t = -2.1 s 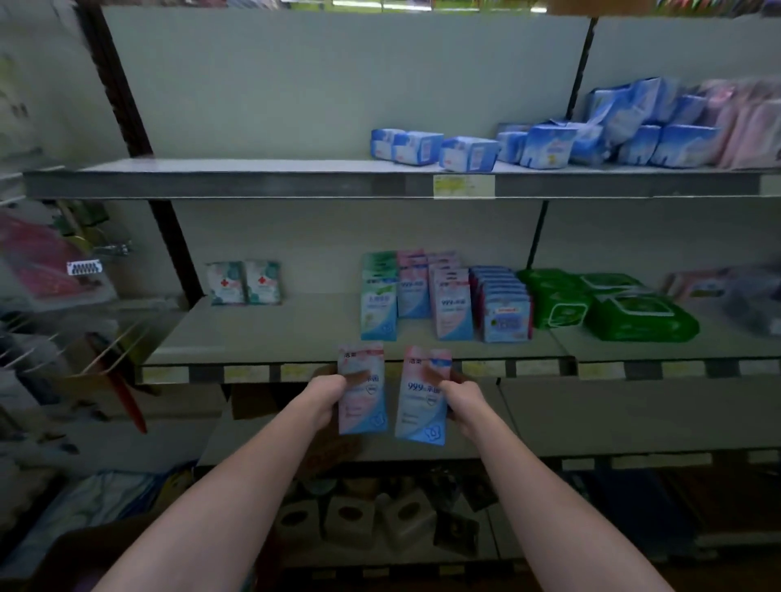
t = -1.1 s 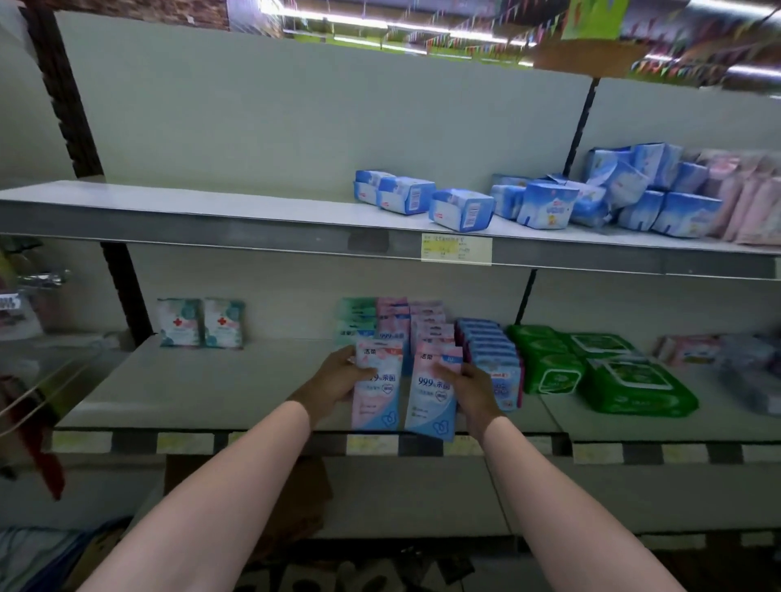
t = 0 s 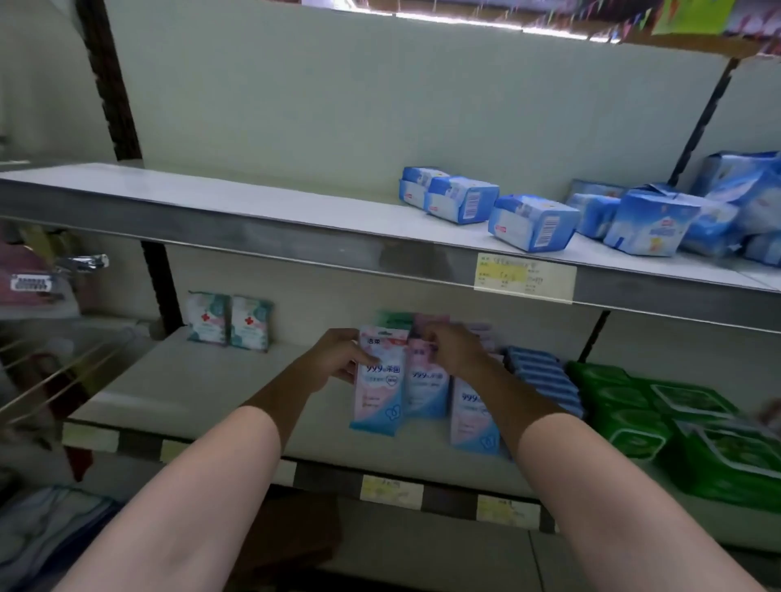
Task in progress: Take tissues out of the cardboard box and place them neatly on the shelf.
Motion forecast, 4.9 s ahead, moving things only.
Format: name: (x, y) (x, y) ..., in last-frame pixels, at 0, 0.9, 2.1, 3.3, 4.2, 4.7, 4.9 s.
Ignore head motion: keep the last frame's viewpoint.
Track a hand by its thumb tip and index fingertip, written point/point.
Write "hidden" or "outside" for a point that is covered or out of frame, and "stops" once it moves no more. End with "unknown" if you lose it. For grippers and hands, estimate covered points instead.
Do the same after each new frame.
pink and blue wipes pack: (379, 380) (468, 429) (478, 419) stops
left hand: (377, 367)/(379, 351) (460, 424)/(447, 393) (347, 450)/(341, 457) outside outside outside outside
right hand: (430, 353)/(423, 342) (501, 382)/(503, 375) (391, 453)/(396, 452) outside outside outside outside

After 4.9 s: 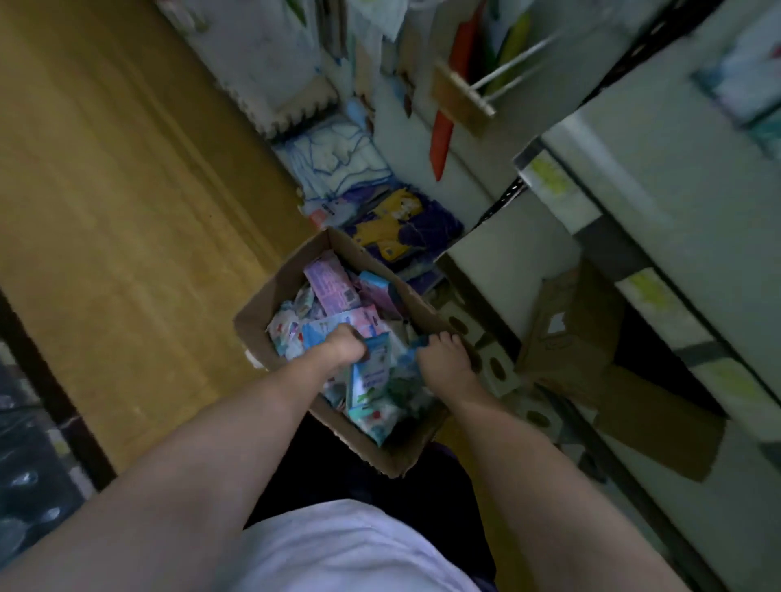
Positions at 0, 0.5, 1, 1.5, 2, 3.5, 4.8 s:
green and blue wipes pack: (369, 371) (402, 327) (579, 412) outside outside outside outside
green and blue wipes pack: (411, 370) (461, 358) (654, 451) outside outside hidden hidden
left hand: (366, 357)/(361, 349) (393, 302)/(395, 293) (552, 396)/(568, 391) outside outside outside (391, 358)/(381, 363)
right hand: (428, 362)/(425, 355) (481, 362)/(496, 349) (669, 489)/(680, 487) outside outside outside (455, 390)/(452, 390)

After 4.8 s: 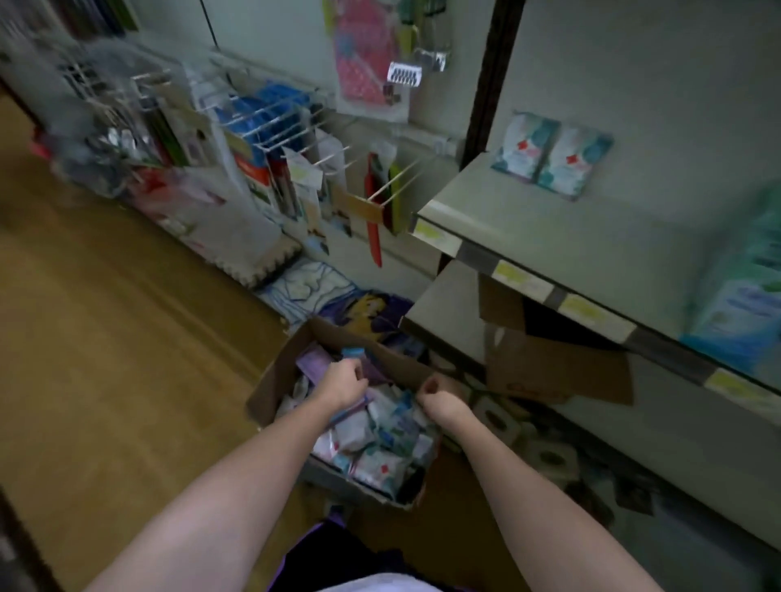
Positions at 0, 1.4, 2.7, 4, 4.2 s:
pink and blue wipes pack: hidden (340, 405) (635, 456) (674, 257) (674, 249)
green and blue wipes pack: (395, 422) (377, 429) (706, 469) (734, 305) (722, 313)
left hand: (366, 378)/(359, 382) (341, 417)/(330, 410) (625, 460)/(611, 421) (671, 277)/(673, 255) (673, 267)/(671, 248)
right hand: (421, 394)/(420, 396) (360, 424)/(383, 434) (713, 511)/(769, 485) (764, 306)/(779, 304) (756, 323)/outside

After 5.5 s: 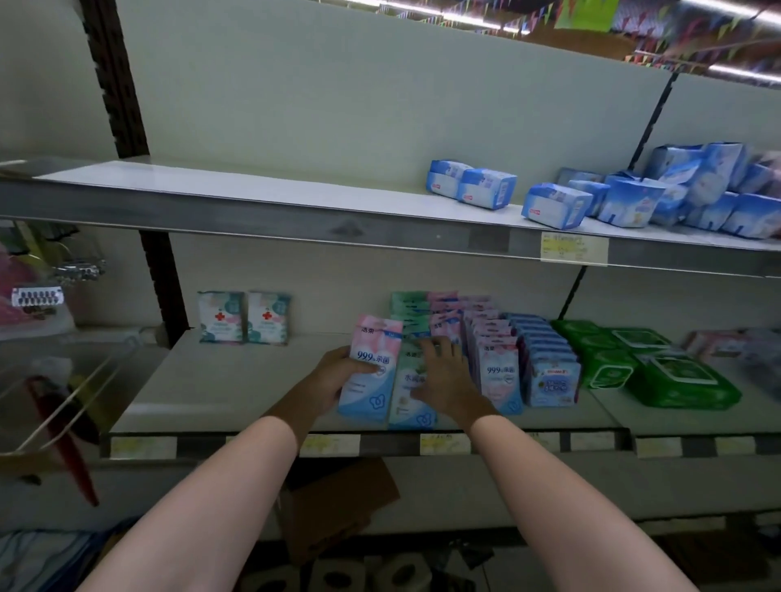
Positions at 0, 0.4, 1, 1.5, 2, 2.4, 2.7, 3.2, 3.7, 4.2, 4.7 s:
pink and blue wipes pack: (371, 367) (437, 361) (458, 383) (450, 363) (451, 358) stops
left hand: (383, 373)/(383, 359) (449, 360)/(448, 354) (461, 361)/(456, 346) (456, 352)/(450, 327) (446, 336)/(446, 321) (449, 331)/(450, 302) (440, 331)/(434, 316) (345, 430)/(334, 426) outside outside outside
right hand: (410, 391)/(418, 338) (474, 378)/(486, 354) (510, 360)/(514, 348) (498, 344)/(500, 332) (498, 342)/(500, 330) (499, 342)/(498, 332) (476, 353)/(474, 344) (385, 437)/(379, 427) outside/(236, 582) outside outside

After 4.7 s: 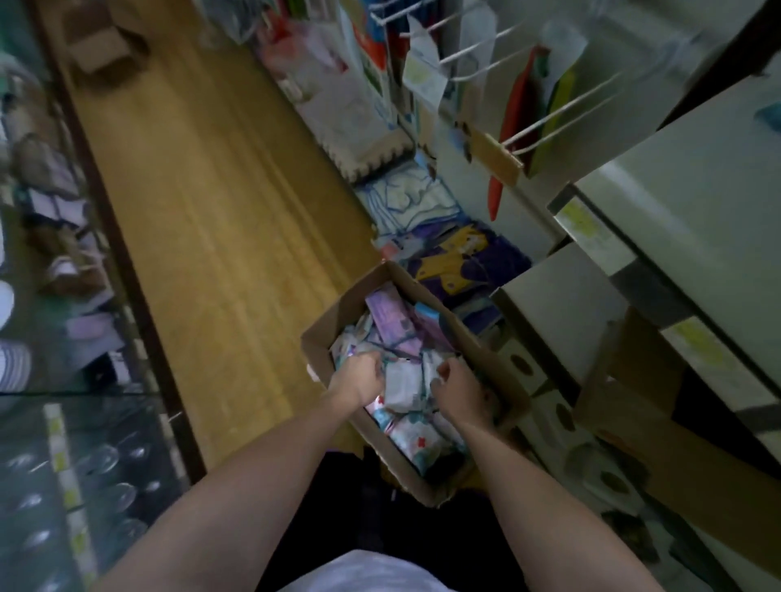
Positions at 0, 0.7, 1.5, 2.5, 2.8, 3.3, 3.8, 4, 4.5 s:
pink and blue wipes pack: (393, 320) (392, 315) (397, 314) (451, 383) (560, 513) outside outside outside outside
pink and blue wipes pack: (432, 326) (416, 314) (418, 326) (491, 469) outside hidden hidden hidden hidden
left hand: (374, 373)/(376, 374) (382, 318)/(371, 315) (389, 308)/(384, 310) (447, 377)/(443, 364) (571, 536)/(571, 496) outside outside outside outside
right hand: (438, 379)/(440, 374) (422, 333)/(436, 325) (424, 341)/(432, 330) (516, 432)/(529, 434) outside outside outside outside outside

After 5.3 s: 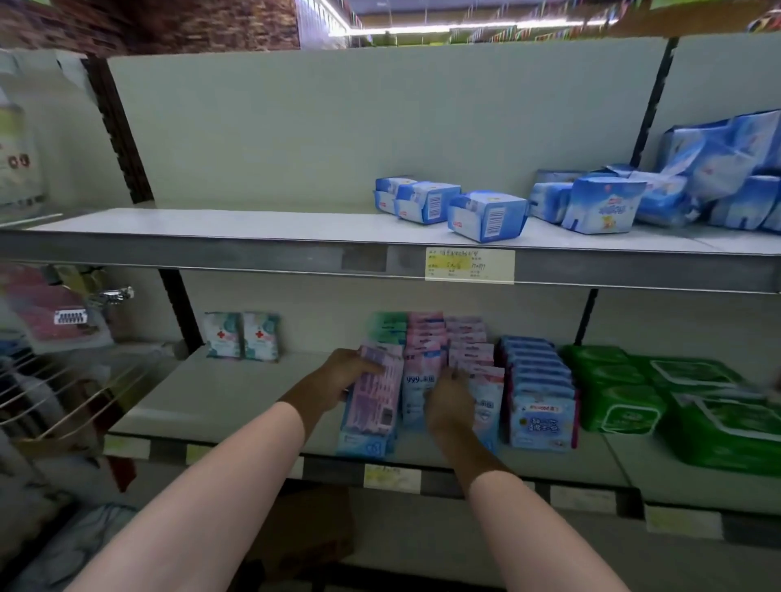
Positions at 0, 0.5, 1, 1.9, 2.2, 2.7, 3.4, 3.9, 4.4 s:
pink and blue wipes pack: (376, 391) (398, 388) (412, 389) (414, 423) (405, 424) (410, 399) (413, 386) (420, 404) (415, 411)
left hand: (386, 371)/(381, 369) (400, 366)/(404, 359) (432, 344)/(436, 346) (411, 375)/(415, 382) (384, 377)/(387, 375) (410, 376)/(394, 372) (413, 359)/(399, 346) (422, 378)/(424, 365) (465, 393)/(459, 378)
right hand: (440, 393)/(453, 369) (438, 379)/(440, 380) (445, 372)/(452, 380) (424, 424)/(432, 418) (398, 449)/(417, 414) (403, 421)/(428, 377) (418, 410)/(425, 403) (450, 409)/(458, 405) (487, 392)/(479, 396)

